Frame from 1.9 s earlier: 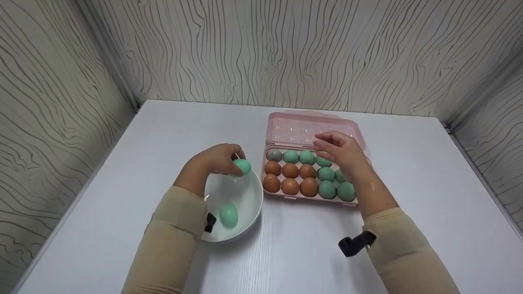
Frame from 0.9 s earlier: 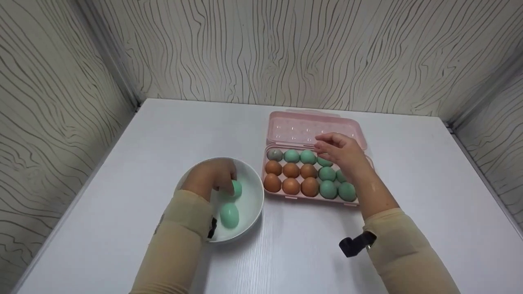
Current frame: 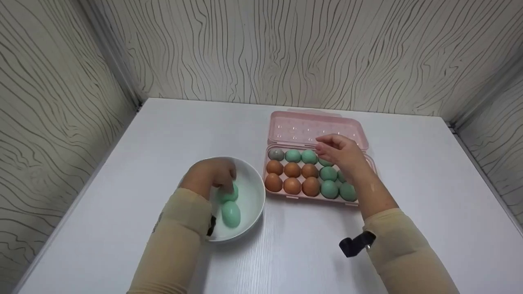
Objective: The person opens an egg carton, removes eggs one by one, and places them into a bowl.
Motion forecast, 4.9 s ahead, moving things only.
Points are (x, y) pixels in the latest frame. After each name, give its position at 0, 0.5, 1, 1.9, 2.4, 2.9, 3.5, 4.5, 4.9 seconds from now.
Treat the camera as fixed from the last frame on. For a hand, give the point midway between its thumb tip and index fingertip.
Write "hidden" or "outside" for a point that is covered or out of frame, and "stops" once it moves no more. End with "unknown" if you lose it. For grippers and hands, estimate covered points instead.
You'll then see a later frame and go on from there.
mint green egg: (325, 160) (325, 160) (325, 160) (325, 160) (325, 157) (324, 157) (324, 157) (323, 144) (311, 140)
left hand: (240, 193) (245, 184) (258, 159) (275, 138) (280, 142) (284, 142) (286, 143) (289, 144) (297, 148)
right hand: (322, 149) (324, 148) (330, 147) (332, 154) (329, 158) (328, 161) (330, 161) (332, 146) (319, 143)

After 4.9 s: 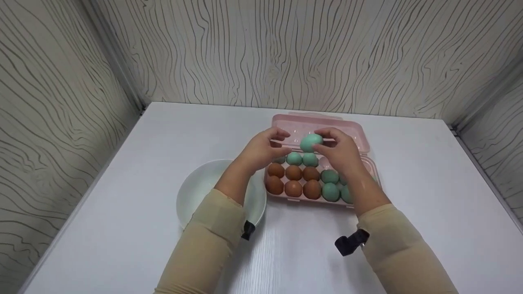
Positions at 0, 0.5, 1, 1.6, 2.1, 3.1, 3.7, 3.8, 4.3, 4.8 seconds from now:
mint green egg: (311, 143) (296, 142) (289, 142) (276, 145) (266, 162) (250, 189) (246, 196) (246, 196) (243, 197) (236, 201)
left hand: (297, 150) (301, 149) (299, 150) (286, 154) (275, 170) (256, 199) (248, 204) (248, 203) (245, 203) (248, 199)
right hand: (320, 146) (305, 145) (297, 145) (300, 147) (311, 148) (321, 150) stops

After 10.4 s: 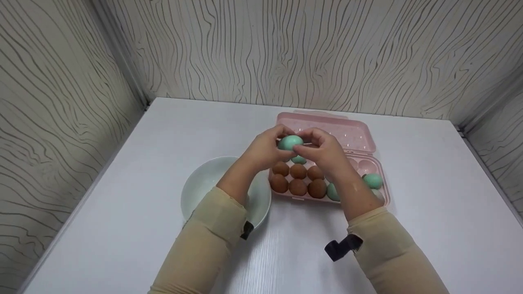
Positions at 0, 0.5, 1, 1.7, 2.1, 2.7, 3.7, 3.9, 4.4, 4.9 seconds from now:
mint green egg: (291, 145) (283, 144) (267, 156) (244, 175) (239, 177) (237, 185) (234, 189) (230, 189) stops
left hand: (301, 152) (295, 155) (277, 166) (252, 184) (249, 186) (241, 195) (239, 195) (244, 188) (256, 170) (264, 162)
right hand: (301, 148) (303, 147) (313, 146) (319, 148) (321, 146) (320, 148) (327, 149) (334, 150) (367, 153) (394, 175)

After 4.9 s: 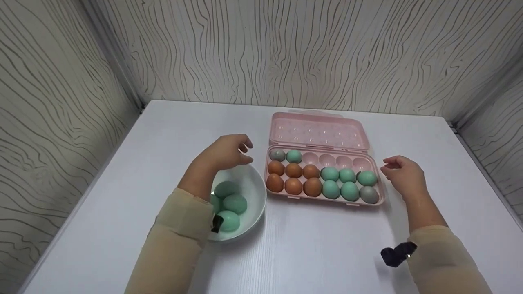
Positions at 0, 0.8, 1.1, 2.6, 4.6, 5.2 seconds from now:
mint green egg: (293, 156) (293, 156) (293, 156) hidden (309, 143) (279, 143)
left hand: (259, 161) (289, 161) (298, 157) (304, 152) (317, 150) (288, 147)
right hand: (388, 171) (386, 182) (386, 184) (384, 187) unknown

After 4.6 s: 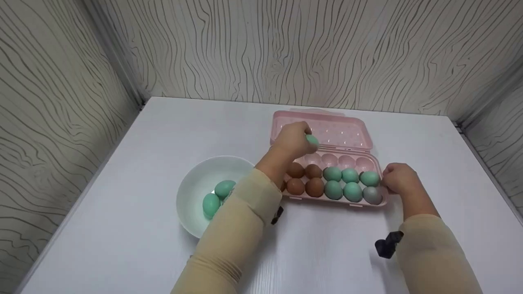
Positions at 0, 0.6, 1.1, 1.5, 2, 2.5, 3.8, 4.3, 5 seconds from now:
mint green egg: (311, 142) (281, 142) (259, 155) (247, 172) (242, 183) (240, 189) (236, 186) stops
left hand: (320, 150) (290, 147) (269, 159) (258, 178) (252, 188) (248, 196) (246, 174) (265, 153) (291, 145)

